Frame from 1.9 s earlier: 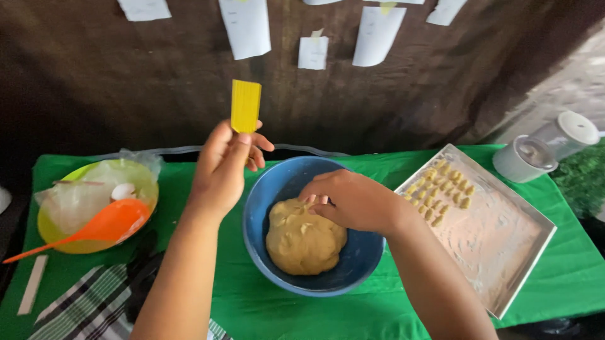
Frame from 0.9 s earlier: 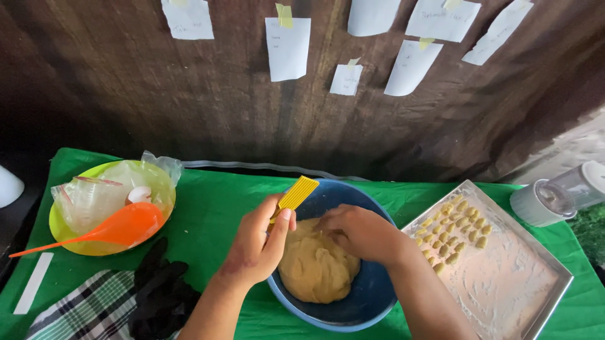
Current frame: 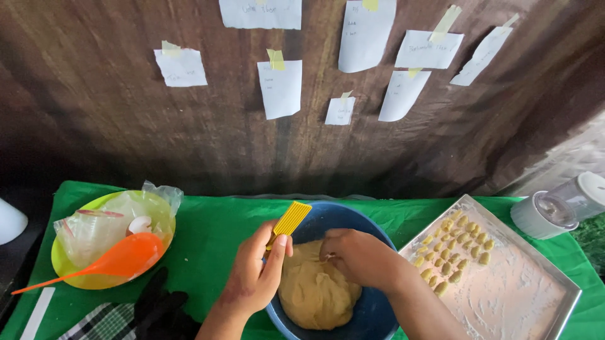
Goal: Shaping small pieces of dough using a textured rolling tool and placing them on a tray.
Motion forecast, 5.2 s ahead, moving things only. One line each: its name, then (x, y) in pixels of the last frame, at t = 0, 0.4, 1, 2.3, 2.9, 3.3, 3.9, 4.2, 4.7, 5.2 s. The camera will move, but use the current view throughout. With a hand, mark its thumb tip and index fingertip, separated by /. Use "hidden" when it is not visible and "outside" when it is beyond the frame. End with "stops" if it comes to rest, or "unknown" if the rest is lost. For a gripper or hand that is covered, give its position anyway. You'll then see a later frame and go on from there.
yellow ridged dough paddle: (291, 220) (292, 220) (292, 218) (292, 221) (293, 222) (294, 221) (297, 222) (310, 220) (306, 236) (283, 273)
left hand: (284, 238)/(294, 237) (284, 238)/(294, 237) (285, 237)/(290, 246) (285, 238)/(294, 237) (287, 239)/(296, 242) (286, 239)/(293, 245) (289, 239)/(299, 227) (296, 235)/(298, 229) (298, 228)/(297, 230) (317, 245)/(335, 215)
right hand: (333, 259)/(323, 263) (334, 259)/(322, 262) (332, 258)/(326, 255) (333, 253)/(321, 257) (334, 248)/(322, 254) (331, 251)/(329, 256) (339, 226)/(328, 221) (340, 225)/(339, 224) (337, 239)/(332, 238) (335, 247)/(333, 247)

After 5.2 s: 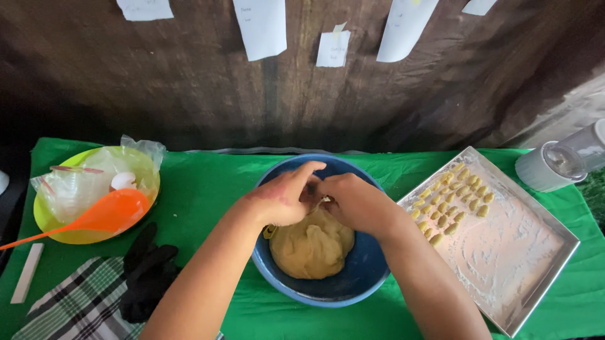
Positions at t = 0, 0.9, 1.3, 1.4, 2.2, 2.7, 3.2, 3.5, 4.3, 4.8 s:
small piece of dough: hidden hidden hidden hidden hidden hidden (328, 201) (324, 197) (327, 199) (327, 187)
left hand: (306, 202)/(325, 171) (313, 205)/(318, 177) (312, 205)/(318, 175) (312, 207)/(318, 176) (312, 206)/(319, 174) (314, 208)/(321, 176) (314, 206)/(319, 176) (313, 203)/(319, 175) (313, 204)/(319, 176) (314, 203)/(320, 183)
right hand: (326, 203)/(323, 204) (324, 207)/(327, 205) (324, 207)/(318, 203) (326, 208)/(323, 203) (325, 209)/(323, 204) (325, 205)/(320, 203) (327, 208)/(328, 203) (325, 204)/(324, 198) (325, 205)/(325, 203) (320, 182)/(314, 177)

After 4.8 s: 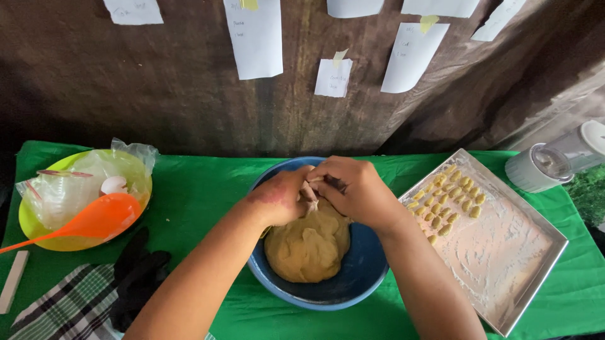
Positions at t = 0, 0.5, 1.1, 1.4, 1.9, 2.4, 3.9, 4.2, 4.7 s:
yellow ridged dough paddle: hidden hidden (296, 190) (285, 163) (286, 162) (301, 175) (305, 185) stops
small piece of dough: (323, 189) (322, 175) (320, 185) (317, 178) (314, 172) (305, 182) (302, 193) stops
left hand: (310, 205)/(315, 185) (277, 205)/(281, 202) (264, 210)/(276, 188) (285, 190)/(280, 185) (285, 186)/(294, 180) (295, 194)/(304, 180) (300, 201)/(300, 188) (301, 201)/(304, 191) (292, 191)/(296, 196)
right hand: (316, 184)/(310, 180) (318, 182)/(313, 171) (318, 190)/(312, 185) (314, 185)/(317, 178) (315, 177)/(309, 171) (313, 182)/(306, 177) (307, 187)/(313, 178) (307, 185)/(316, 176) (301, 192)/(306, 177)

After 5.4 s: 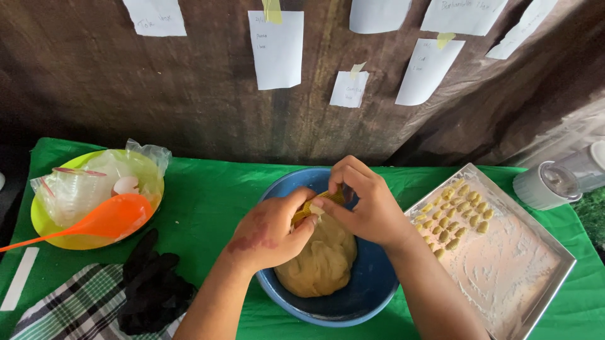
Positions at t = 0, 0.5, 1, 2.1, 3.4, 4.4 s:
left hand: (317, 220)/(316, 204) (305, 205)/(313, 208) (305, 202)/(313, 206) (316, 221)/(317, 207) (316, 212)/(315, 210) (315, 214)/(311, 214)
right hand: (317, 198)/(333, 194) (319, 197)/(328, 191) (312, 207)/(327, 194) (317, 199)/(334, 200) (324, 200)/(320, 186) (320, 204)/(312, 190)

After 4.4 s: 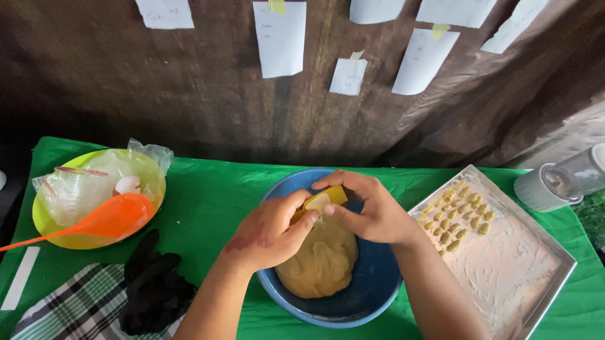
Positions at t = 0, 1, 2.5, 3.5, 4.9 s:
left hand: (317, 215)/(313, 214) (309, 207)/(314, 216) stops
right hand: (323, 204)/(315, 190) (322, 211)/(314, 183) (326, 197)/(313, 196) (328, 201)/(315, 176) (315, 219)/(317, 188)

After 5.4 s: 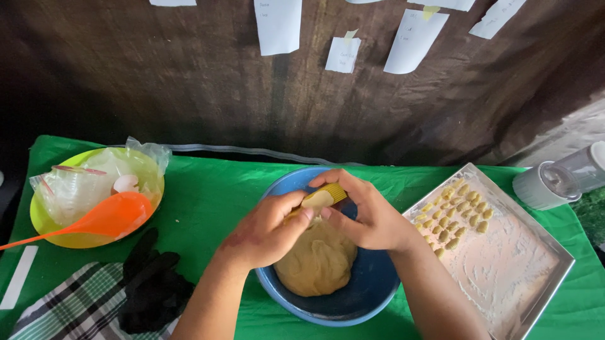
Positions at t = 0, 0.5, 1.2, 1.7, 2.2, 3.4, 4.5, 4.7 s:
yellow ridged dough paddle: (322, 198) (322, 198) (324, 201) (323, 201) (321, 200) (305, 175) stops
small piece of dough: (319, 200) (318, 201) (320, 204) (320, 203) (317, 202) (304, 178) stops
left hand: (310, 212)/(305, 228) (308, 204)/(302, 227) (307, 201)/(299, 228) (312, 200)/(299, 229) (315, 210)/(298, 230) (294, 189)/(296, 203) (298, 187)/(298, 203) (300, 188)/(296, 205)
right hand: (321, 210)/(313, 187) (325, 206)/(314, 189) (324, 209)/(311, 194) (321, 210)/(308, 194) (323, 204)/(311, 191) (321, 221)/(317, 215) stops

